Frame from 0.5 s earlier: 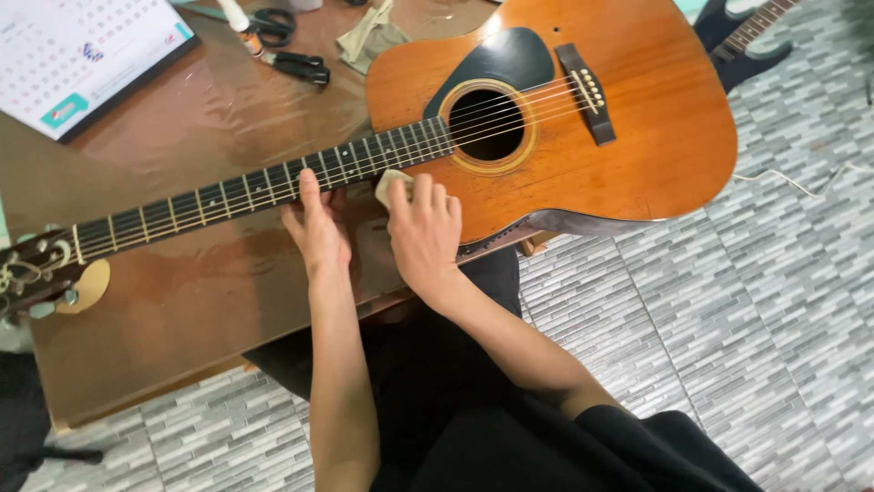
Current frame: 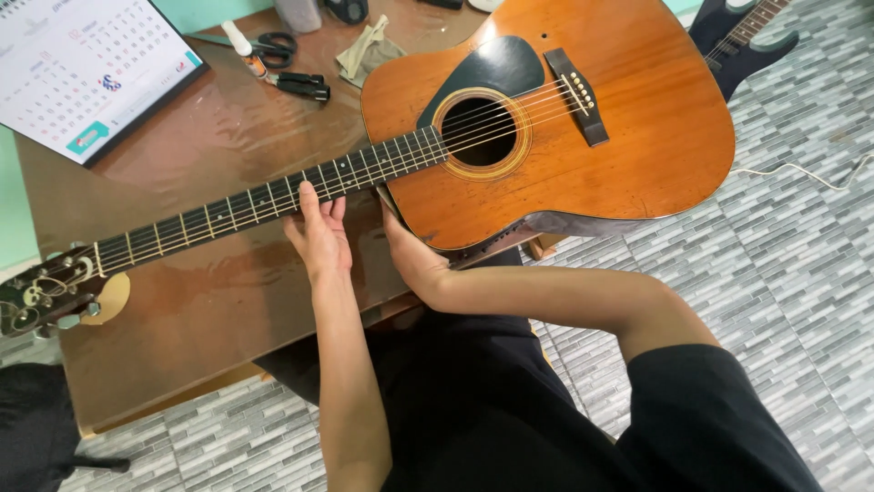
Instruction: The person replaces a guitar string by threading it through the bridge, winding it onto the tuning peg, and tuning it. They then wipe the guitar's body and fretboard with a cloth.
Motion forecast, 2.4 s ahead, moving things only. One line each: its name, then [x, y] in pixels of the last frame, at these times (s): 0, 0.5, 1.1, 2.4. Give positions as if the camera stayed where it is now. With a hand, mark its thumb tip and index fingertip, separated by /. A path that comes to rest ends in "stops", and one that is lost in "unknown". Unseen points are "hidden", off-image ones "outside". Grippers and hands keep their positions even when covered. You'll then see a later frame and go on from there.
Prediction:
folded beige wiping cloth: [388, 202] [386, 212] [659, 192] [644, 65]
right hand: [432, 245]/[422, 229] [405, 253]/[392, 223] [635, 196]/[653, 162] [593, 75]/[586, 75]

